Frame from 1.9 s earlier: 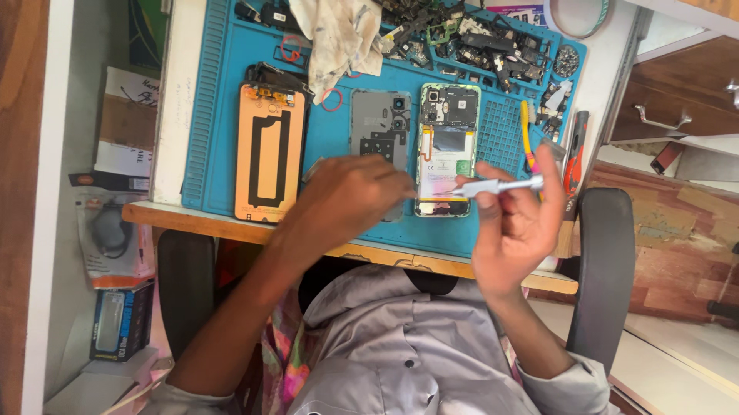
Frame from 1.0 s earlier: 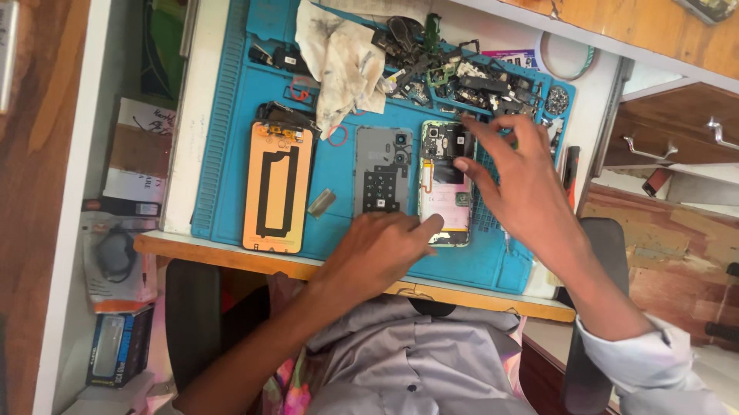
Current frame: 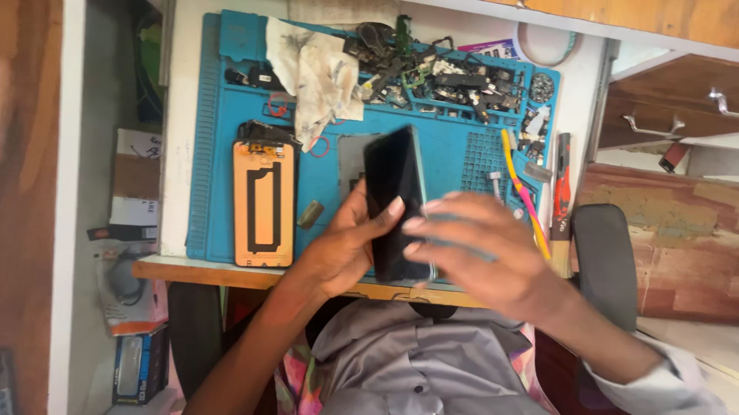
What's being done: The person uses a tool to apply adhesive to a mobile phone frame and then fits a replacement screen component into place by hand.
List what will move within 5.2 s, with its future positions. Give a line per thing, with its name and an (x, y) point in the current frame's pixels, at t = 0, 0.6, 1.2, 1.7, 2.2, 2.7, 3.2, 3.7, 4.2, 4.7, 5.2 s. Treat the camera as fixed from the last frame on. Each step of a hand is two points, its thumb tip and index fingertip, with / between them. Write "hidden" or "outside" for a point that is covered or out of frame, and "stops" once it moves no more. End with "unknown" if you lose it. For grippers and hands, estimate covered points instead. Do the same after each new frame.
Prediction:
mint green smartphone: (396, 204) (326, 172) (319, 165) (332, 170) (322, 176) (328, 178) (329, 164) (332, 170) (350, 173) (338, 170) (346, 173)
small thin metal pry blade: (537, 172) (535, 168) (412, 221) (403, 218) (400, 232) (399, 229) (410, 208) (399, 209) (406, 214) (396, 213) (392, 217)
left hand: (396, 203)/(403, 168) (334, 201)/(340, 159) (357, 194)/(318, 127) (379, 198)/(329, 136) (379, 200)/(318, 138) (378, 204)/(320, 133) (375, 190)/(325, 127) (389, 187)/(319, 130) (400, 192)/(335, 139) (390, 189)/(337, 136) (394, 195)/(337, 133)
right hand: (436, 259)/(415, 245) (545, 173)/(545, 167) (430, 227)/(422, 198) (418, 222)/(416, 213) (410, 239)/(418, 232) (412, 235)/(412, 229) (421, 216)/(411, 213) (402, 221)/(400, 212) (405, 223)/(409, 216) (402, 223)/(400, 205) (405, 226)/(397, 212)

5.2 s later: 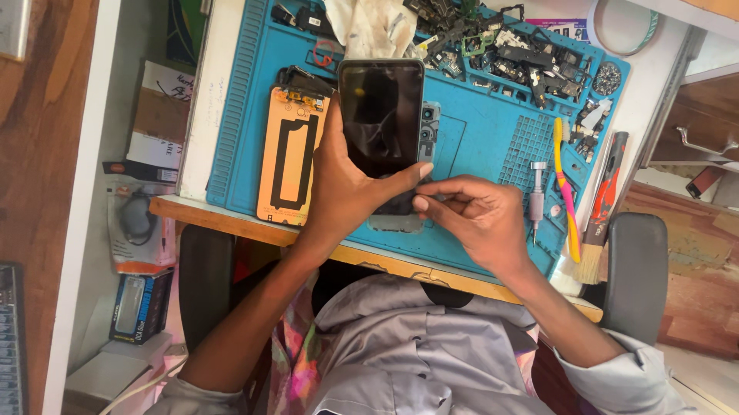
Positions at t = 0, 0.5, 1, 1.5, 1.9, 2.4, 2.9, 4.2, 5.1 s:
mint green smartphone: (381, 136) (378, 132) (371, 131) (344, 115) (355, 116) (370, 125) (368, 127) (370, 137) (398, 158)
small thin metal pry blade: (416, 194) (414, 196) (413, 195) (428, 187) (429, 178) (447, 182) (430, 190) (432, 194) (442, 198)
left hand: (427, 166)/(379, 92) (422, 164)/(376, 86) (416, 161)/(373, 93) (399, 146)/(353, 81) (397, 141)/(364, 91) (415, 161)/(374, 95) (415, 157)/(373, 96) (416, 156)/(371, 107) (438, 178)/(392, 124)
right hand: (427, 205)/(422, 189) (425, 204)/(416, 188) (428, 203)/(417, 187) (420, 195)/(417, 173) (433, 180)/(430, 163) (448, 189)/(444, 157) (440, 196)/(438, 179) (439, 199)/(444, 187) (445, 195)/(453, 199)

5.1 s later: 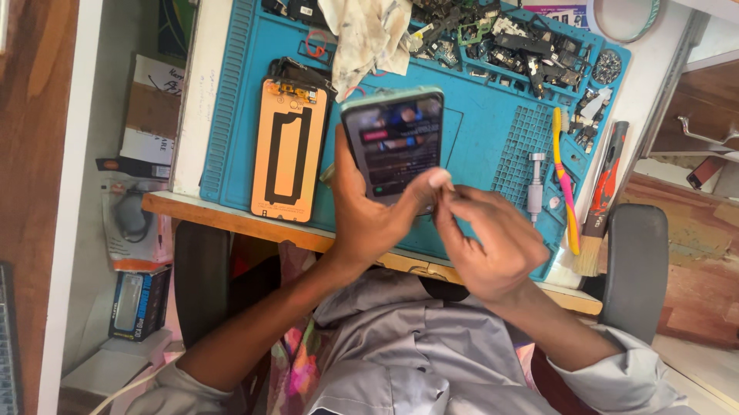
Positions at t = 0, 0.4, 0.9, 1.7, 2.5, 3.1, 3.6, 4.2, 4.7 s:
mint green smartphone: (396, 152) (389, 150) (392, 155) (384, 148) (403, 187) (404, 193) (429, 203) (431, 211) (437, 226)
small thin metal pry blade: (441, 194) (439, 185) (439, 188) (457, 185) (457, 194) (458, 194) (516, 196) (499, 209) (495, 219)
left hand: (437, 173)/(390, 117) (423, 154)/(387, 111) (426, 167)/(373, 104) (415, 152)/(387, 108) (428, 194)/(396, 161) (428, 193)/(402, 163) (446, 222)/(414, 178) (447, 234)/(412, 193) (452, 237)/(404, 225)
right hand: (444, 190)/(453, 194) (447, 192)/(448, 181) (445, 197)/(458, 193) (461, 192)/(466, 170) (460, 200)/(475, 198) (466, 205)/(479, 195) (534, 199)/(532, 176) (515, 209)/(528, 200) (504, 235)/(514, 220)

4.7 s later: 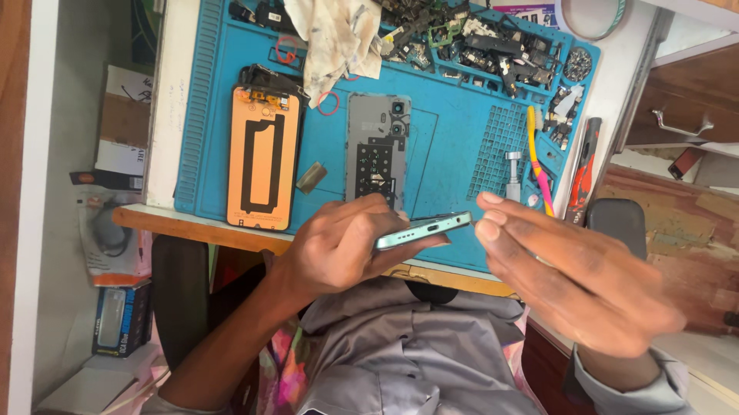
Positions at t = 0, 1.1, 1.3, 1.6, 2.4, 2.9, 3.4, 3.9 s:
mint green smartphone: (420, 231) (429, 234) (432, 230) (433, 205) (419, 215) (419, 213) (415, 208) (422, 208)
small thin metal pry blade: (475, 221) hidden hidden hidden (499, 193) (480, 204) (471, 202) (468, 201)
left hand: (436, 240)/(386, 231) (435, 258)/(408, 228) (431, 250)/(418, 213) (433, 222)/(397, 156) (435, 235)/(399, 204) (433, 227)/(401, 199) (427, 221)/(397, 193) (433, 230)/(401, 194)
right hand: (485, 237)/(492, 222) (478, 248)/(479, 215) (446, 246)/(454, 217) (475, 213)/(476, 195) (502, 209)/(484, 141) (495, 209)/(499, 182) (483, 205)/(496, 186) (482, 211)/(486, 196)

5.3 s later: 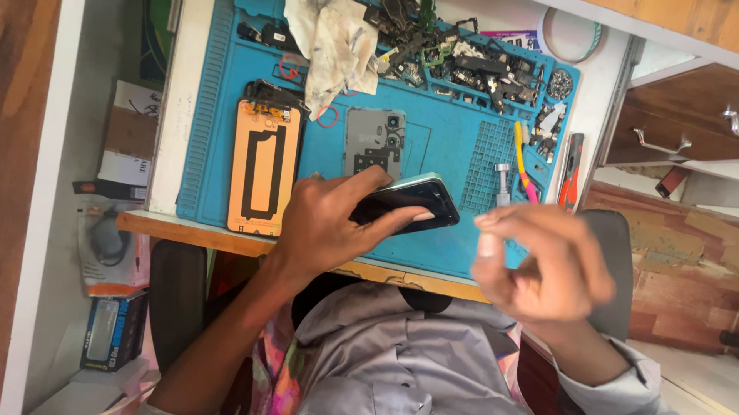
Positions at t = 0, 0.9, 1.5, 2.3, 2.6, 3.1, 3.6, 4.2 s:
mint green smartphone: (404, 204) (444, 135) (314, 149) (332, 158) (328, 163) (329, 172) (317, 202) (312, 186)
small thin metal pry blade: hidden (547, 207) (438, 216) (424, 213) (424, 219) (426, 222) (421, 222) (414, 227)
left hand: (420, 220)/(384, 187) (384, 174)/(355, 115) (345, 157)/(315, 121) (374, 168)/(333, 134) (377, 179)/(323, 129) (380, 184)/(324, 135) (385, 202)/(322, 184) (376, 192)/(319, 169)
right hand: (489, 229)/(498, 222) (508, 198)/(551, 219) (442, 219)/(420, 217) (433, 222)/(442, 206) (430, 226)/(448, 219) (424, 234)/(443, 230) (422, 232)/(431, 234) (422, 229)/(434, 227)

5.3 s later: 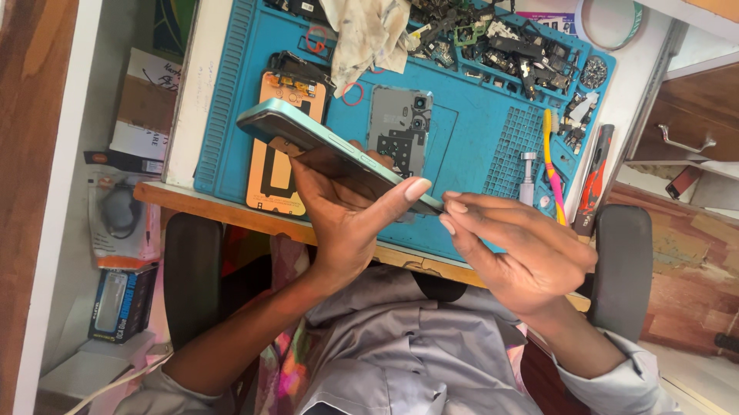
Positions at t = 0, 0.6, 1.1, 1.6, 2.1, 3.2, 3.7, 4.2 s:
mint green smartphone: (338, 158) (341, 157) (350, 160) (379, 152) (382, 149) (411, 169) (411, 166) (446, 186)
small thin metal pry blade: (443, 211) (442, 206) (437, 194) (458, 212) (513, 196) (461, 192) (450, 208) (508, 193)
left hand: (411, 186)/(350, 144) (417, 181)/(355, 138) (421, 184)/(360, 136) (422, 185)/(371, 108) (433, 181)/(383, 120) (450, 226)/(415, 130) (445, 234)/(376, 109) (465, 247)/(407, 105)
right hand: (451, 212)/(463, 202) (443, 213)/(457, 208) (446, 202)/(453, 191) (470, 216)/(476, 204) (523, 195)/(536, 182) (470, 202)/(477, 187) (462, 213)/(469, 198) (519, 198)/(525, 184)

